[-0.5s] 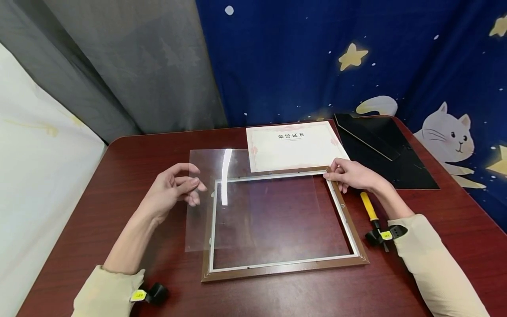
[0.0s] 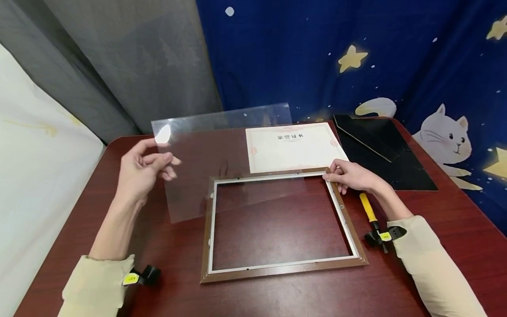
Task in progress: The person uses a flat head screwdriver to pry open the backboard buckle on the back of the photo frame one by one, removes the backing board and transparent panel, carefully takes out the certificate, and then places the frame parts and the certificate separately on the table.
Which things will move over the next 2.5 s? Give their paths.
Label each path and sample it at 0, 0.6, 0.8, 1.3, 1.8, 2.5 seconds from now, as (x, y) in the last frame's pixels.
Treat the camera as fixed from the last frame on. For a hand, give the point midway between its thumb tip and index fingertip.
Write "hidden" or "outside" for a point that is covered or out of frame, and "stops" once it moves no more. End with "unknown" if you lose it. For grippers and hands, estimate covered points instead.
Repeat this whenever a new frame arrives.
transparent rectangular panel: (228, 160) (188, 131) (182, 134) (185, 149) (193, 158) (196, 158)
left hand: (165, 149) (128, 123) (125, 126) (128, 131) (136, 143) (149, 153)

